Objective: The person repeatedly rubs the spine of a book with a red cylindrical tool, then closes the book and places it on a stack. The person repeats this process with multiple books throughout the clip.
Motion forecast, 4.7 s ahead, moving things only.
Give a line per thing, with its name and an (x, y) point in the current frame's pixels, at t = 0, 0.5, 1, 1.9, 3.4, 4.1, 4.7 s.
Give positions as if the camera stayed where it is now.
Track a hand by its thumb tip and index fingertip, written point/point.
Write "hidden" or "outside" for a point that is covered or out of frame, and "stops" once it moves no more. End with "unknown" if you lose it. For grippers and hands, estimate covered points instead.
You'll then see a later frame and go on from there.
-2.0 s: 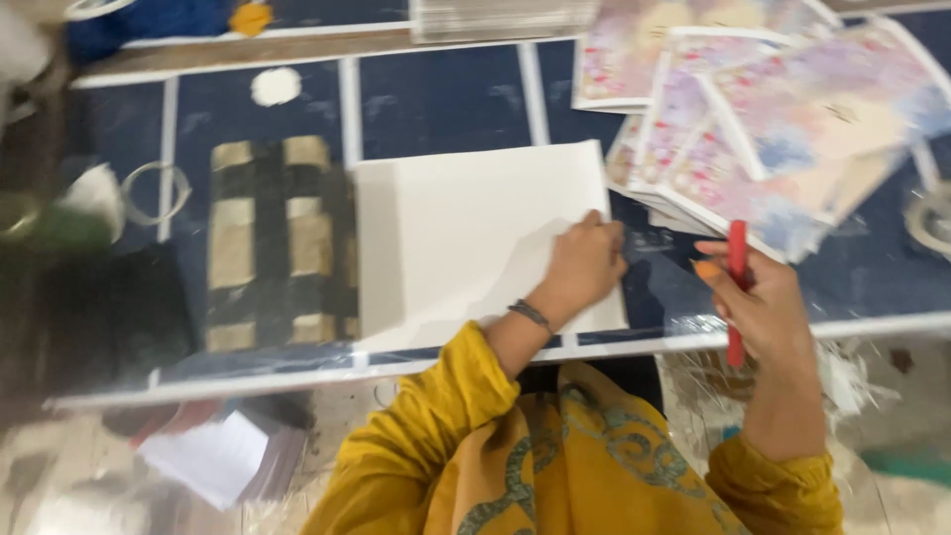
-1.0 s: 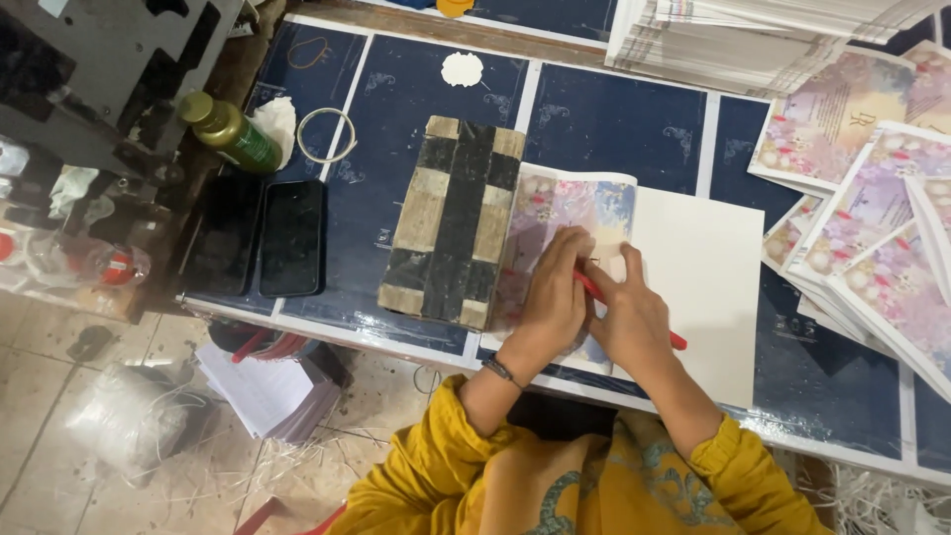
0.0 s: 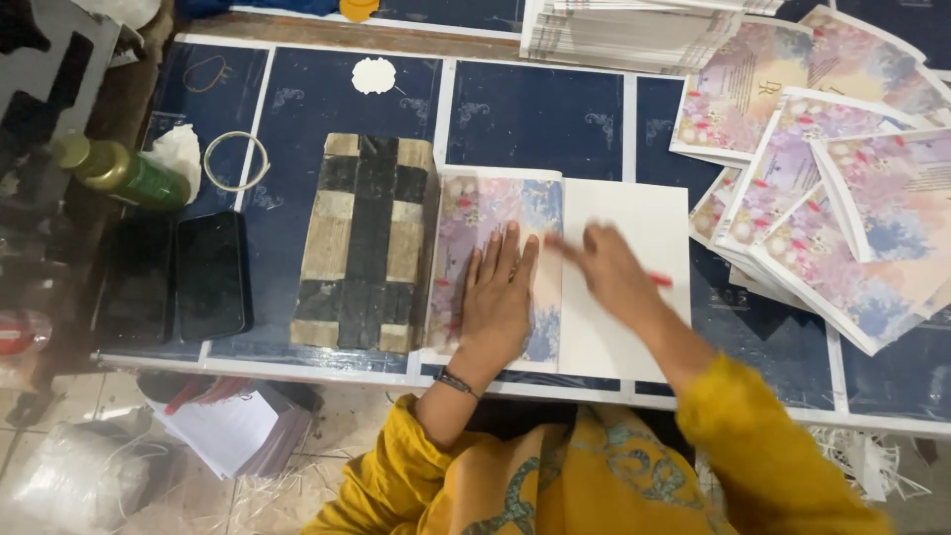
red cylindrical tool: (609, 262) (615, 386) (674, 340) (788, 350) (607, 367) (615, 391) (839, 339)
floral printed book cover: (498, 270) (494, 265) (586, 223) (858, 236) stops
floral printed book cover: (617, 282) (617, 282) (617, 282) (571, 282) (495, 272) (500, 274) (778, 203)
left hand: (526, 291)/(534, 240) (521, 289)/(523, 243) (559, 275)/(565, 267) (639, 295)/(662, 263) (522, 291)/(539, 243) (517, 289)/(517, 243) (620, 284)/(628, 270)
right hand: (575, 253)/(544, 236) (583, 377)/(559, 354) (639, 318)/(648, 333) (751, 317)/(742, 301) (554, 370)/(536, 337) (564, 354)/(566, 331) (806, 297)/(817, 290)

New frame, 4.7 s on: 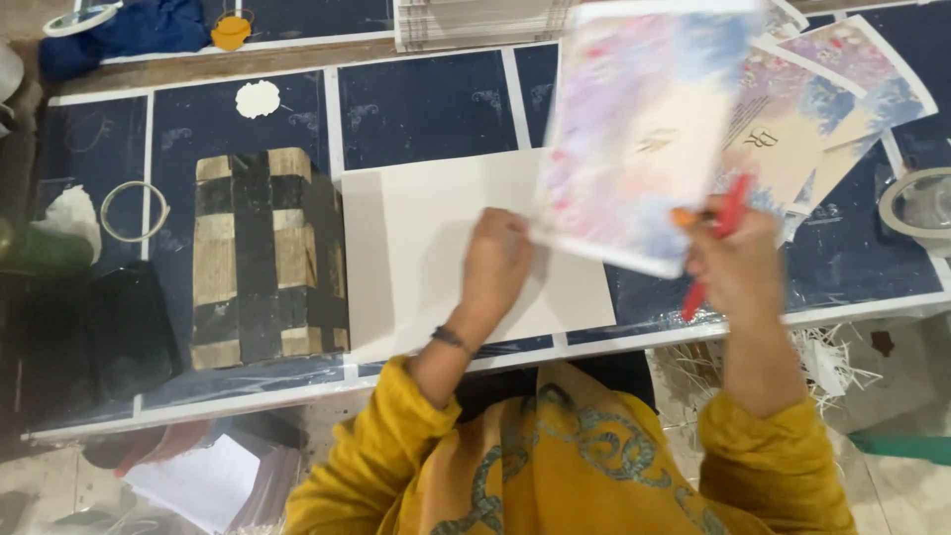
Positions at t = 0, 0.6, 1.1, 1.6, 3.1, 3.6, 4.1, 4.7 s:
red cylindrical tool: (715, 247) (756, 280) (467, 260) (472, 281) (489, 180) (533, 343) (636, 254) (611, 190)
floral printed book cover: (646, 137) (647, 102) stops
floral printed book cover: (468, 253) (459, 253) (366, 257) (329, 265) (384, 258) (395, 257) (546, 170) (636, 87)
left hand: (519, 243)/(522, 229) (606, 252)/(583, 226) (390, 290)/(376, 239) (407, 265)/(414, 230) (434, 266)/(424, 222) (434, 277)/(426, 228) (451, 248)/(445, 223) (605, 258)/(593, 234)
right hand: (677, 215)/(690, 207) (722, 237)/(722, 231) (438, 274)/(437, 227) (429, 293)/(417, 244) (431, 163)/(459, 161) (498, 338)/(465, 327) (602, 236)/(610, 242) (604, 192)/(601, 182)

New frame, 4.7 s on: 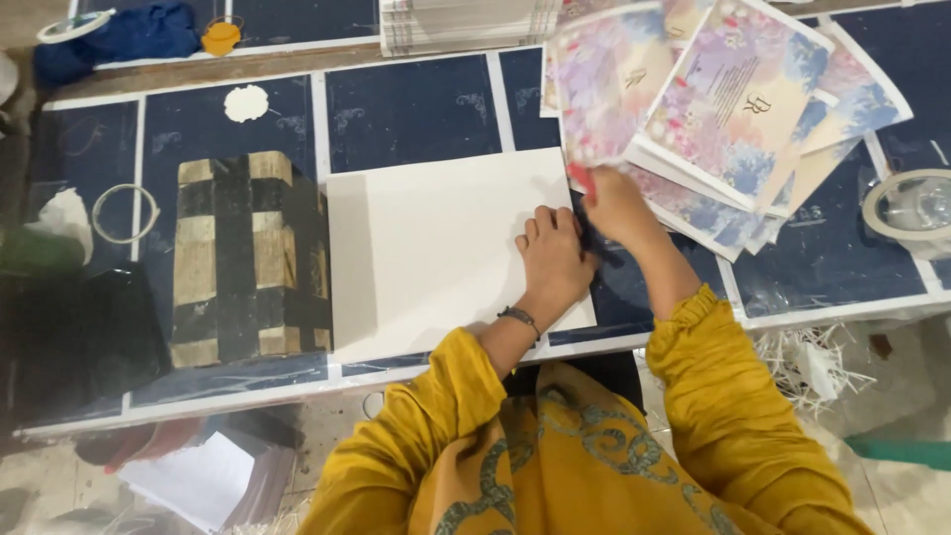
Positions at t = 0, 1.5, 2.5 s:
red cylindrical tool: (594, 193) (447, 286) (496, 320)
floral printed book cover: (612, 92) (561, 82) (561, 82)
floral printed book cover: (453, 253) (336, 268) (342, 261)
left hand: (586, 260)/(574, 237) (378, 292)/(379, 254) (417, 270)/(412, 225)
right hand: (587, 195)/(585, 186) (393, 298)/(383, 251) (496, 327)/(431, 315)

